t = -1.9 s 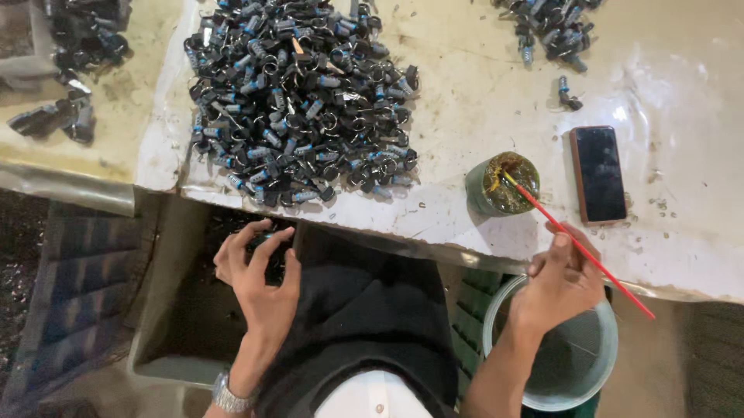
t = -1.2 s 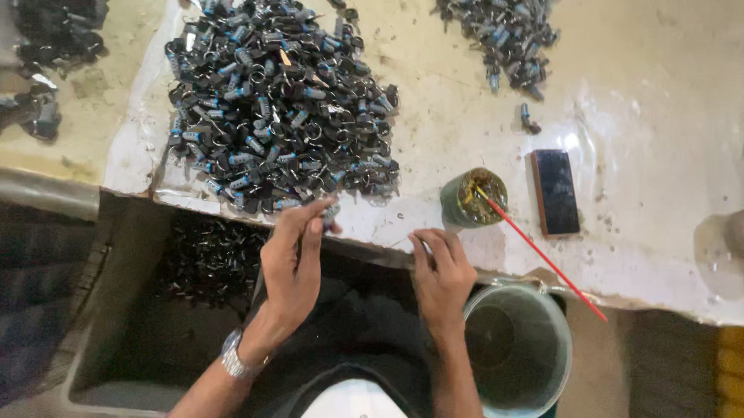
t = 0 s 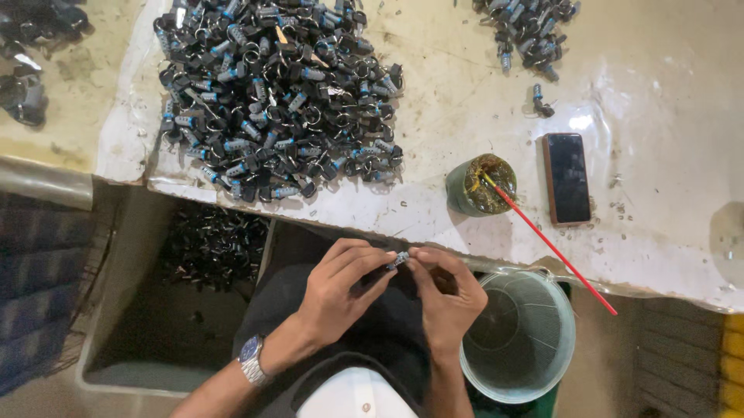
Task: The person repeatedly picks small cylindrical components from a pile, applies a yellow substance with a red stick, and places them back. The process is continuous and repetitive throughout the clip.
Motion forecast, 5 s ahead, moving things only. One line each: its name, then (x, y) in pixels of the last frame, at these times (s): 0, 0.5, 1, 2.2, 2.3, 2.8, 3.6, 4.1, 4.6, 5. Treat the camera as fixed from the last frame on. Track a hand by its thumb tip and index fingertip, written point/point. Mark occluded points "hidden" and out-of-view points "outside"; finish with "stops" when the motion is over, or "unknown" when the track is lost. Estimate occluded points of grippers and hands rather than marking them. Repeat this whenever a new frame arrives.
red-handled brush: (548, 243) (573, 258) (486, 260) (549, 238) (549, 238) (549, 238) (549, 238) (549, 238) (574, 260) (504, 269)
gray-blue lock cylinder with keys: (395, 261) (384, 248) (387, 239) hidden hidden hidden hidden hidden hidden hidden
gray-blue lock cylinder with keys: hidden hidden hidden hidden hidden (323, 191) (399, 265) (402, 266) (389, 241) (390, 236)
left hand: (390, 275)/(389, 254) (380, 260)/(377, 239) (388, 248)/(382, 228) (351, 168)/(364, 145) (357, 160)/(360, 144) (336, 200)/(330, 178) (389, 265)/(403, 269) (396, 277)/(404, 256) (385, 255)/(384, 232) (389, 251)/(386, 227)
right hand: (418, 257)/(428, 250) (573, 265)/(571, 257) (505, 267)/(499, 259) (408, 248)/(415, 229) (393, 243)/(404, 215) (397, 262)/(400, 254) (409, 270)/(418, 264) (419, 270)/(423, 261) (568, 258)/(567, 247) (516, 277)/(507, 266)

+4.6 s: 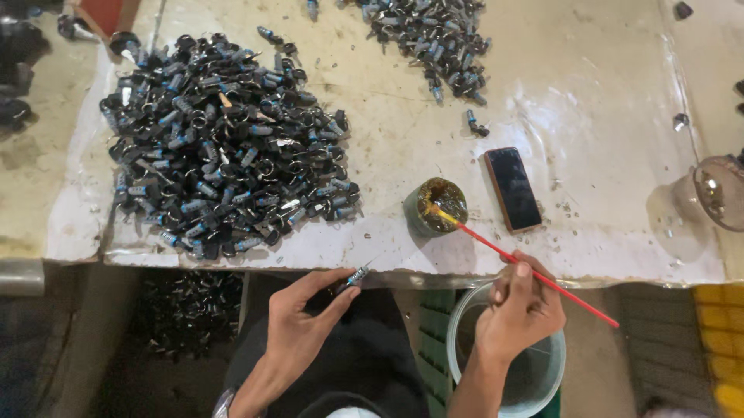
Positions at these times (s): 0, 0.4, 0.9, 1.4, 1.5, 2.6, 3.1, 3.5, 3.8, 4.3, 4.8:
red-handled brush: (524, 266) (467, 286) (502, 249) (503, 248) (503, 248) (503, 248) (526, 265) (447, 287) (507, 280) (496, 254) (496, 254)
gray-blue lock cylinder with keys: (355, 278) (354, 273) (265, 275) hidden hidden hidden hidden hidden hidden hidden hidden
gray-blue lock cylinder with keys: hidden hidden hidden hidden hidden (360, 288) (341, 273) (353, 270) (331, 272) hidden hidden
gray-blue lock cylinder with keys: hidden (248, 242) (248, 242) (248, 242) (248, 242) (248, 242) (248, 242) (248, 242) (248, 242) (256, 244) (264, 246)
left hand: (353, 292)/(349, 269) (355, 287)/(349, 264) (270, 288)/(262, 269) (289, 230)/(290, 202) (286, 228)/(280, 208) (347, 301)/(343, 283) (343, 282)/(336, 260) (354, 283)/(347, 262) (330, 287)/(319, 268) (258, 259)/(247, 238) (269, 258)/(252, 242)
right hand: (520, 264)/(517, 254) (480, 291)/(471, 282) (495, 242)/(492, 239) (327, 290)/(328, 257) (319, 288)/(318, 252) (373, 290)/(383, 280) (525, 269)/(521, 258) (459, 295)/(454, 287) (513, 282)/(512, 277) (390, 277)/(388, 270) (349, 250)/(354, 227)

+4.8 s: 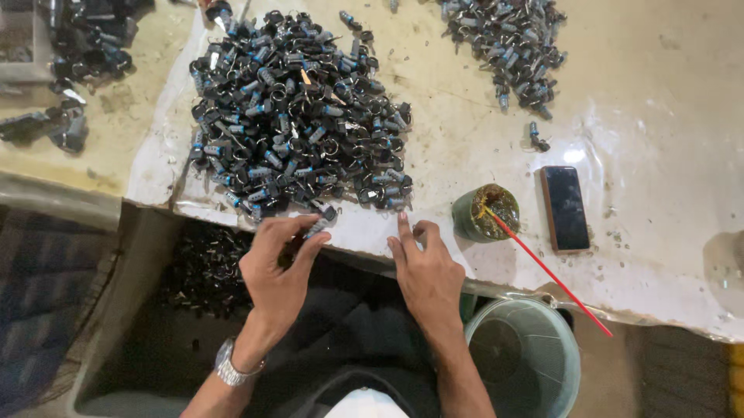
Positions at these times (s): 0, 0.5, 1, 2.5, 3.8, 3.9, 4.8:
red-handled brush: (548, 272) (548, 272) (548, 272) (515, 289) (547, 268) stops
gray-blue lock cylinder with keys: (319, 224) (381, 264) (395, 270) (386, 265) hidden hidden hidden
gray-blue lock cylinder with keys: hidden hidden hidden hidden (335, 224) (334, 242) (391, 290)
left hand: (321, 236)/(308, 218) (380, 280)/(376, 258) (387, 288)/(388, 270) (382, 278)/(380, 256) (335, 238)/(329, 222) (337, 250)/(334, 234) (389, 302)/(389, 277)
right hand: (393, 243)/(401, 221) (413, 264)/(414, 253) (402, 283)/(408, 275) (525, 302)/(525, 295) (381, 273)/(385, 252) (393, 274)/(398, 265) (408, 290)/(420, 284)

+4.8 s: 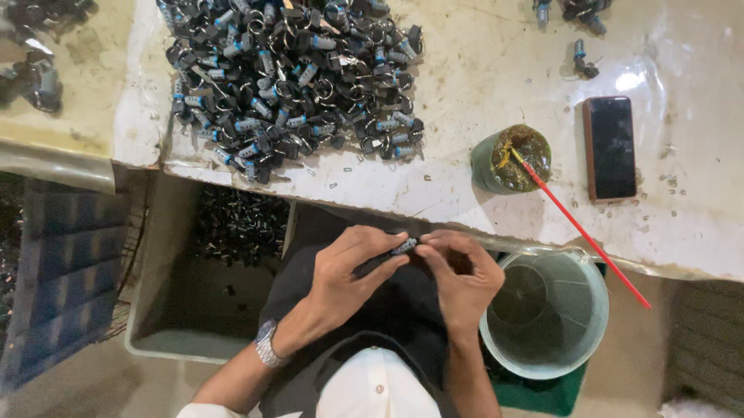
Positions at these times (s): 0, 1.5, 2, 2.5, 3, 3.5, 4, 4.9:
red-handled brush: (579, 228) (579, 228) (579, 228) (579, 228) (579, 228) (579, 228) (624, 247) (585, 227)
gray-blue lock cylinder with keys: hidden hidden hidden (361, 186) (407, 234) (414, 243) (415, 236) hidden
left hand: (400, 260)/(398, 234) (313, 162)/(315, 129) (314, 157)/(319, 117) (364, 198)/(353, 168) (392, 233)/(409, 240) (403, 249)/(407, 237) (412, 251)/(411, 225) (305, 229)/(300, 209)
right hand: (422, 246)/(435, 240) (444, 220)/(448, 208) (420, 182)/(426, 171) (430, 190)/(431, 180) (423, 234)/(429, 227) (418, 249)/(421, 233) (600, 233)/(603, 223) (563, 211)/(568, 203)

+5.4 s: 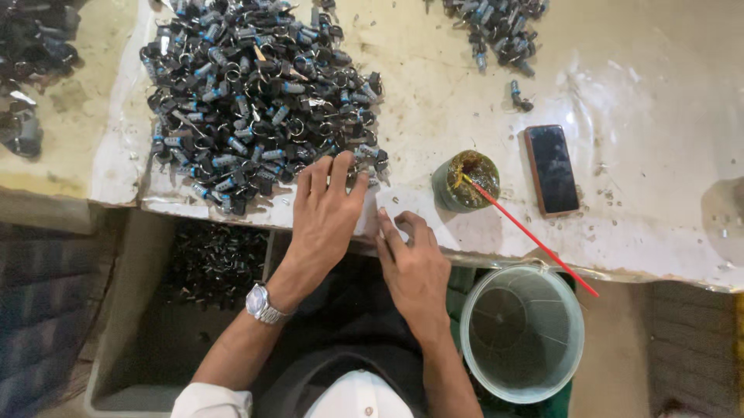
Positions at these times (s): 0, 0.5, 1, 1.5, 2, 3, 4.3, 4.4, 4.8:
red-handled brush: (530, 235) (530, 235) (530, 235) (535, 240) (488, 268) (536, 235) (536, 235) (536, 236) (494, 259)
gray-blue lock cylinder with keys: hidden hidden hidden hidden hidden (338, 218) (402, 274) (395, 267) (383, 249)
left hand: (351, 197)/(360, 172) (379, 270)/(373, 246) (379, 276)/(375, 253) (380, 269)/(375, 247) (376, 264)/(369, 242) (340, 232)/(331, 209) (388, 284)/(391, 263) (384, 278)/(385, 255) (379, 265)/(372, 246)
right hand: (379, 240)/(382, 215) (399, 265)/(406, 258) (398, 263)/(405, 258) (530, 232)/(532, 225) (502, 271)/(498, 266) (389, 235)/(397, 224) (463, 244)/(467, 231) (508, 235)/(515, 221) (508, 267)/(504, 258)

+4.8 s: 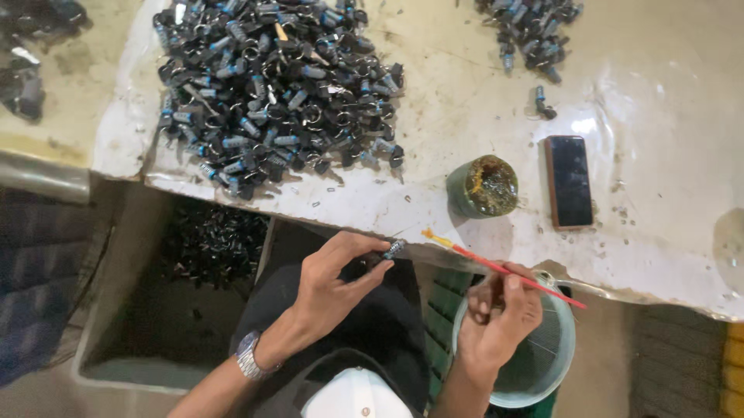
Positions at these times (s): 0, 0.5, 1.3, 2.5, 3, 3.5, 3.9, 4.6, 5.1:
red-handled brush: (505, 269) (572, 285) (549, 248) (549, 248) (549, 248) (549, 248) (549, 248) (549, 248) (567, 283)
gray-blue lock cylinder with keys: (393, 248) (349, 243) hidden hidden hidden hidden hidden hidden hidden
gray-blue lock cylinder with keys: hidden hidden hidden (333, 208) (359, 206) (371, 246) (387, 266) (390, 271) (384, 248)
left hand: (386, 265)/(382, 245) (343, 257)/(334, 241) (314, 190)/(316, 171) (333, 205)/(320, 178) (342, 228)/(364, 188) (369, 257)/(375, 232) (372, 258)/(386, 278) (390, 280)/(391, 265) (379, 263)/(383, 236)
right hand: (516, 278)/(513, 268) (562, 281)/(559, 273) (383, 223)/(394, 197) (401, 214)/(408, 205) (386, 251)/(391, 241) (402, 259)/(408, 252) (398, 268)/(408, 263) (396, 279)/(403, 266) (555, 275)/(558, 266)

